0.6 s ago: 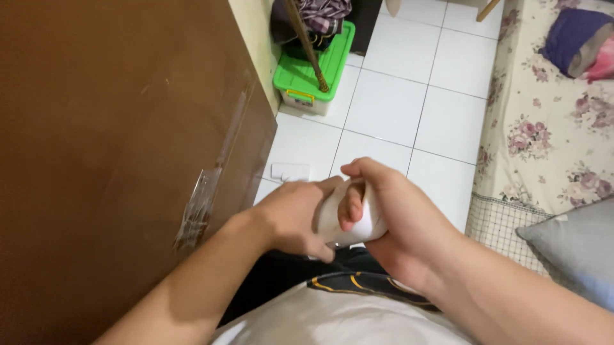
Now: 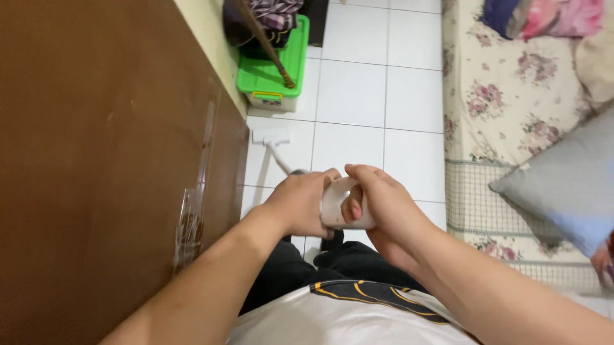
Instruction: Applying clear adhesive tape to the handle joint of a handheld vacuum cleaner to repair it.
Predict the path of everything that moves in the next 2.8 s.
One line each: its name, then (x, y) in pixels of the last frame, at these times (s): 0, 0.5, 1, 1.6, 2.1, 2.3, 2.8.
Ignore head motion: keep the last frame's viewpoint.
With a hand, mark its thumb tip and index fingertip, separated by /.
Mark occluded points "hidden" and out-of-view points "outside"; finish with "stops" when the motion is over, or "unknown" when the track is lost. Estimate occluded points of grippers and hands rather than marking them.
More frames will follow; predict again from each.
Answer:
white stick vacuum cleaner: (328, 199) (323, 213) (359, 241) (364, 248) (377, 229) (392, 242) (395, 229)
left hand: (331, 238)/(337, 191) (329, 248)/(334, 203) (345, 286)/(364, 236) (345, 299)/(358, 262) (383, 279)/(382, 221) (403, 291)/(394, 229) (401, 264)/(405, 209)
right hand: (351, 168)/(350, 180) (338, 199)/(344, 187) (371, 216)/(376, 209) (371, 225)/(376, 221) (392, 212)/(395, 211) (412, 222)/(415, 218) (411, 212)/(415, 196)

